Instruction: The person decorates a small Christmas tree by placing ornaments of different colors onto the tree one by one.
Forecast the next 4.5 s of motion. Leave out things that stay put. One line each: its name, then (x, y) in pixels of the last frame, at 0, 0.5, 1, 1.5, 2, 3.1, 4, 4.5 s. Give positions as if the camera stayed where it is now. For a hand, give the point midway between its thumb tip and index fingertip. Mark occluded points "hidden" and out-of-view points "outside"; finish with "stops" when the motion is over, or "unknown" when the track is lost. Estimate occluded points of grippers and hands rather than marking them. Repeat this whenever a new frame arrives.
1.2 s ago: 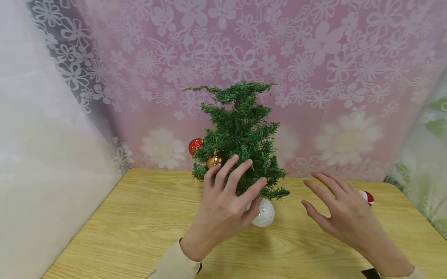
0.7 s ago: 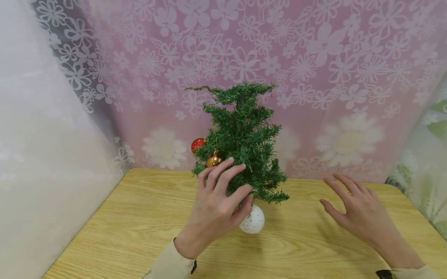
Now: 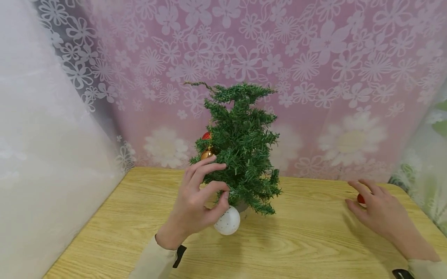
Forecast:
small green Christmas tree: (241, 150) (237, 152) (237, 153) (238, 153) (238, 153) (251, 148) (261, 142) (261, 142)
red and white ball ornament: (362, 199) (363, 201) (360, 202) (341, 198) (327, 202) (326, 205) (324, 209) (325, 212)
left hand: (230, 192) (213, 188) (209, 185) (212, 185) (226, 199) (243, 167) (254, 155) (253, 160)
right hand: (349, 192) (357, 197) (357, 201) (342, 200) (335, 206) (333, 209) (332, 213) (332, 214)

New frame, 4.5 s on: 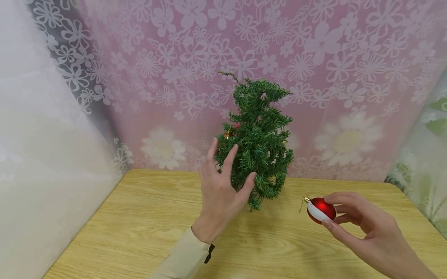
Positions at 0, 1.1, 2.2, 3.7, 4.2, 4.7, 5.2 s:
red and white ball ornament: (321, 211) (298, 231) (300, 234) (263, 220) (268, 197) (276, 169) (279, 160)
left hand: (250, 160) (281, 228) (271, 225) (263, 207) (268, 181) (276, 154) (276, 141)
right hand: (329, 213) (309, 227) (298, 234) (280, 211) (284, 179) (291, 148) (291, 138)

